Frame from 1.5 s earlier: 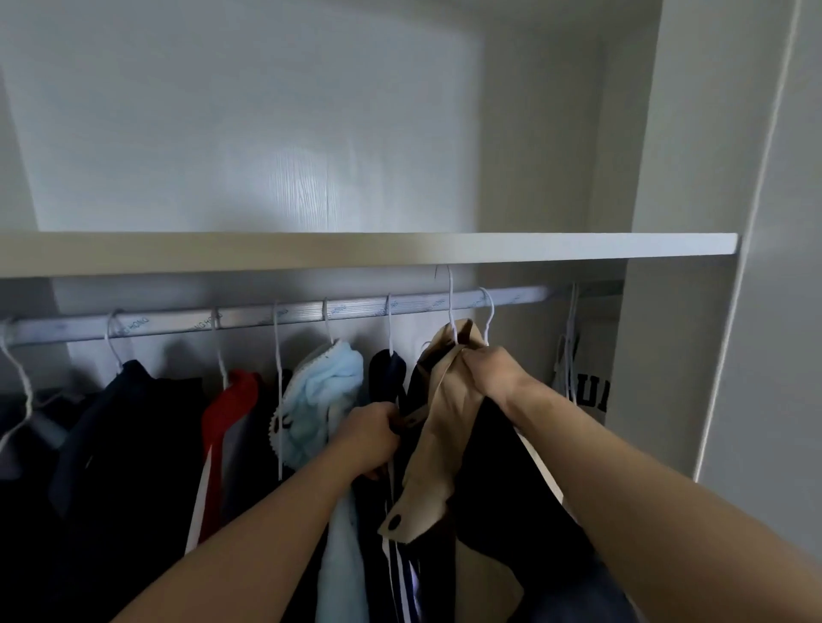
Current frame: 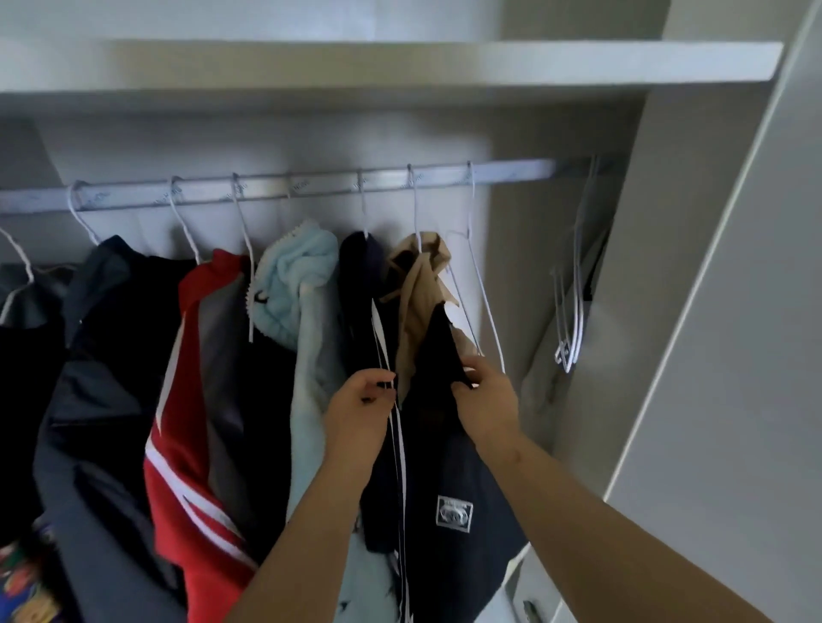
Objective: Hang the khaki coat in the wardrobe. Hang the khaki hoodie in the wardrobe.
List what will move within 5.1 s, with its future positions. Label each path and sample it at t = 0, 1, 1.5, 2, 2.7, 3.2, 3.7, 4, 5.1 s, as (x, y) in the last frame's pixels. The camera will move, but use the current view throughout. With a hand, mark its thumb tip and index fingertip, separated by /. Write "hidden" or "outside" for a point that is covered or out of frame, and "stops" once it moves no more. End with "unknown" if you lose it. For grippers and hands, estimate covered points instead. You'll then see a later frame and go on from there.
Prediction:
black and khaki coat on a hanger: (450, 443) (480, 585) hidden hidden hidden hidden hidden hidden hidden
left hand: (388, 391)/(396, 379) outside unknown
right hand: (459, 384)/(451, 356) outside unknown

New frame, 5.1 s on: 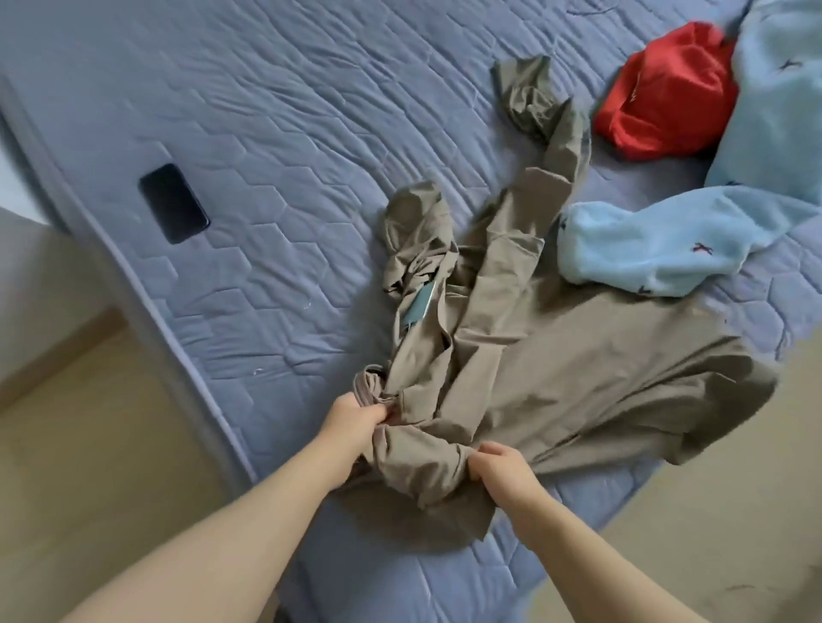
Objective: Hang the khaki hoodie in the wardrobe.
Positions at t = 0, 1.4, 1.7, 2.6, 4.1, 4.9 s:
khaki zip hoodie: (514, 372) (473, 404) (468, 410) (464, 385) (227, 442) hidden
left hand: (390, 405)/(392, 397) (365, 437)/(378, 442) (386, 399)/(379, 370) (390, 331)/(374, 261) outside unknown
right hand: (471, 470)/(477, 472) (559, 438)/(547, 434) (496, 486)/(515, 487) (564, 400)/(604, 386) (59, 404)/outside unknown

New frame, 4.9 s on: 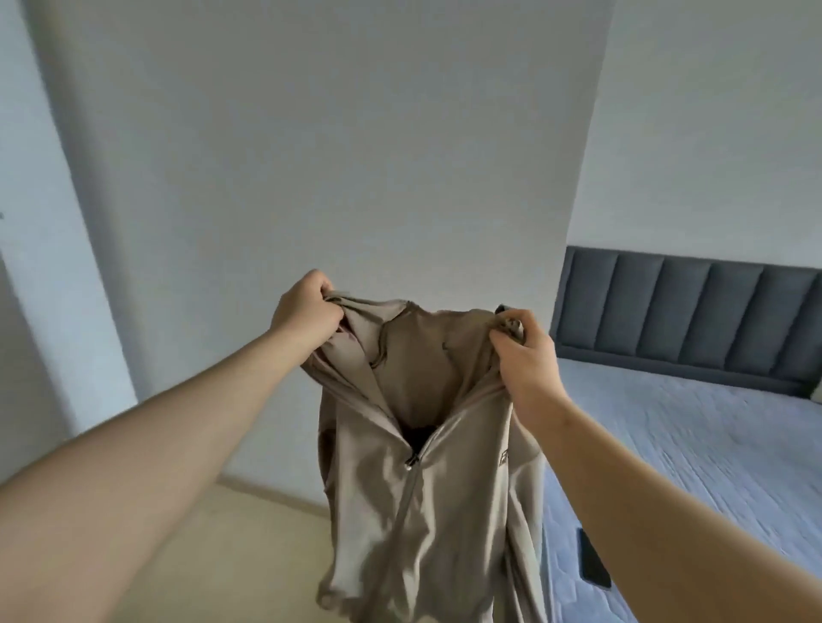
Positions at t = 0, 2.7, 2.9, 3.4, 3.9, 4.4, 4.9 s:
khaki zip hoodie: (430, 462) outside outside outside outside outside outside
left hand: (325, 310)/(331, 301) outside outside outside outside outside outside
right hand: (496, 328)/(491, 315) outside outside outside outside outside outside

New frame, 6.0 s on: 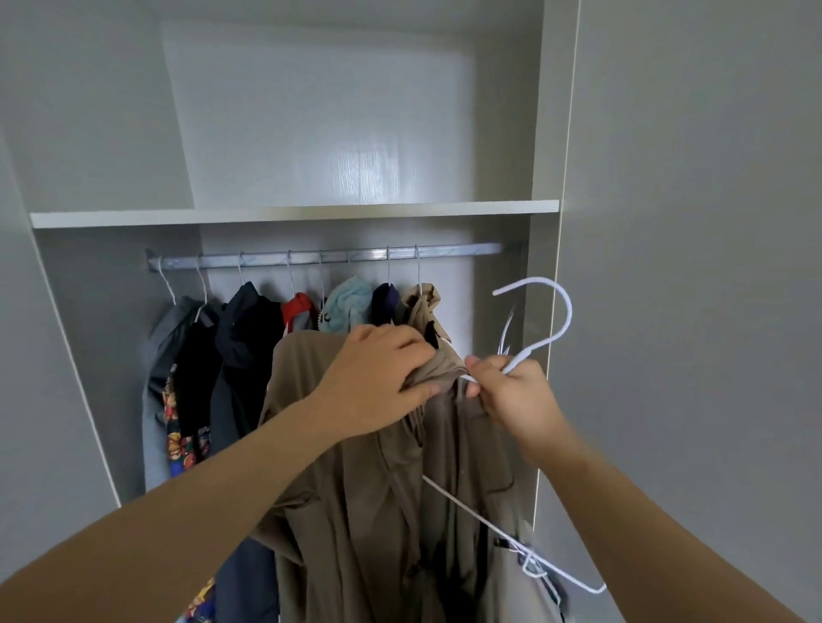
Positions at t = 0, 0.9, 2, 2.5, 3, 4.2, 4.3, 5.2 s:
khaki zip hoodie: (385, 488) (383, 445) (363, 468) (391, 500) (395, 447) (400, 485) (404, 494) (407, 503)
white wire hanger: (501, 411) (467, 275) (357, 330) (418, 387) (386, 306) (406, 352) (407, 362) (398, 402)
left hand: (439, 379)/(422, 366) (412, 262)/(392, 254) (280, 313)/(272, 309) (374, 377)/(365, 368) (347, 299)/(327, 306) (361, 348)/(349, 354) (360, 345)/(352, 373) (330, 311)/(321, 297)
right hand: (469, 355)/(473, 396) (454, 446)/(477, 460) (524, 382)/(510, 393) (507, 362)/(502, 360) (512, 328)/(516, 344) (463, 355)/(513, 382) (456, 369)/(517, 385) (453, 411)/(505, 424)

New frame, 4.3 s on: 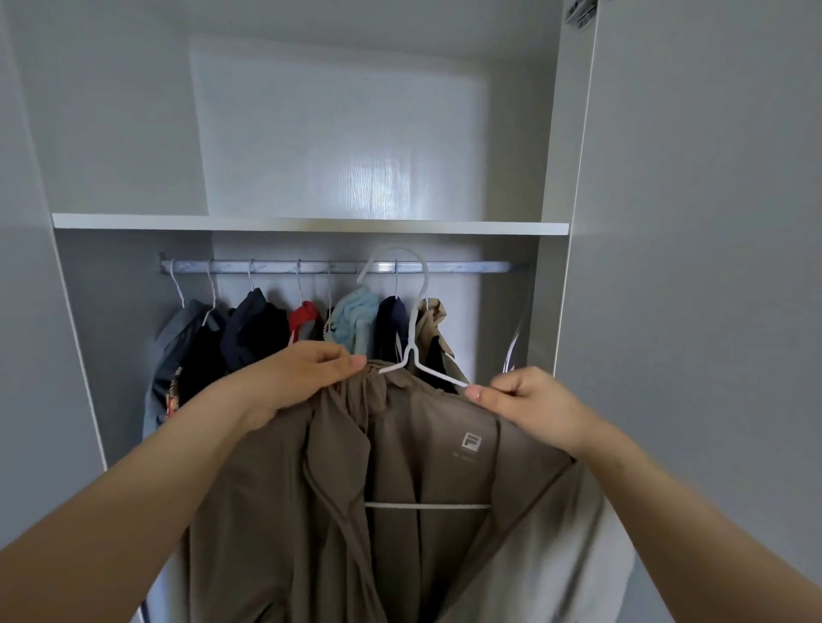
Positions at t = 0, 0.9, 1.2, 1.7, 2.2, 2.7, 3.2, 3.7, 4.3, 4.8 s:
black and khaki coat on a hanger: (437, 340) (437, 340) (437, 340) (437, 340) (437, 340) (437, 340) (437, 340) (437, 340) (421, 372) (409, 386)
khaki zip hoodie: (405, 514) (407, 523) (424, 523) (433, 518) (444, 537) (486, 547) (560, 547) (549, 513) (503, 429) (494, 421)
white wire hanger: (414, 379) (400, 420) (430, 387) (441, 372) (481, 386) (522, 402) (559, 414) (522, 383) (471, 334) (467, 332)
left hand: (367, 359)/(357, 387) (339, 323)/(331, 310) (386, 378)/(380, 405) (399, 359)/(408, 355) (389, 389)/(391, 398) (443, 407)/(461, 395) (470, 407)/(481, 407) (440, 389)/(454, 391) (455, 370)/(459, 362) (416, 366)/(415, 365)
right hand: (462, 389)/(523, 407) (457, 431)/(509, 447) (477, 406)/(522, 432) (519, 359)/(533, 409) (526, 365)/(534, 413) (563, 402)/(584, 448) (590, 434)/(587, 457) (547, 424)/(535, 433) (504, 382)/(495, 384) (495, 370)/(487, 372)

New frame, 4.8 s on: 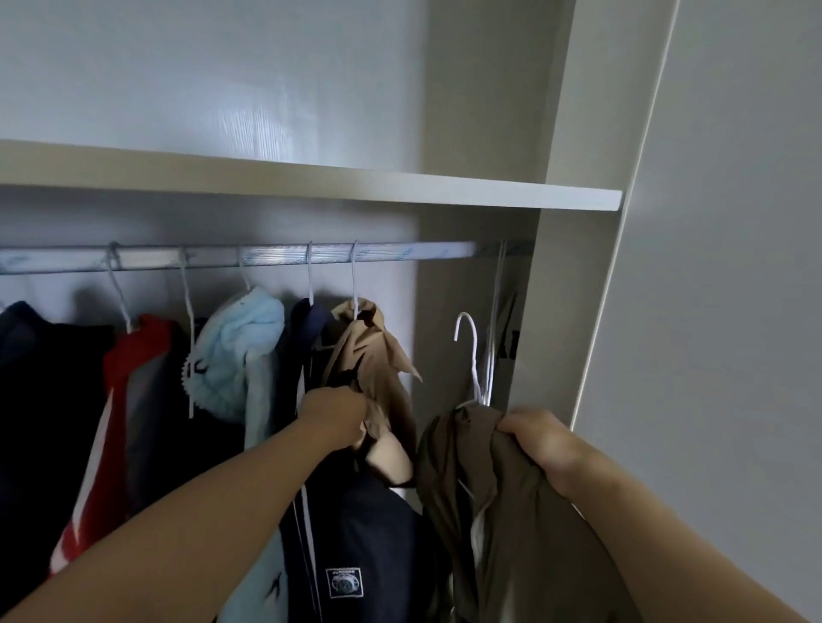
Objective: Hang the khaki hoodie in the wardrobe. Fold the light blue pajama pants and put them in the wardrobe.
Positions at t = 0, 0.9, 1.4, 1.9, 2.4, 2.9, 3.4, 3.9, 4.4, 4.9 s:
black and khaki coat on a hanger: (366, 495) (355, 431) (372, 457) (358, 483) (358, 483) (358, 483) hidden hidden hidden hidden
khaki zip hoodie: (514, 527) (429, 414) (430, 438) (474, 555) (474, 555) (474, 555) hidden hidden hidden hidden
white wire hanger: (474, 392) (399, 283) (400, 287) (419, 304) (419, 304) hidden hidden hidden hidden hidden
left hand: (358, 418)/(353, 413) (365, 375)/(368, 360) (377, 368)/(378, 360) (452, 505)/(463, 502) outside unknown
right hand: (499, 429)/(490, 437) (415, 320)/(407, 321) (417, 349)/(414, 355) (506, 502)/(502, 503) outside unknown

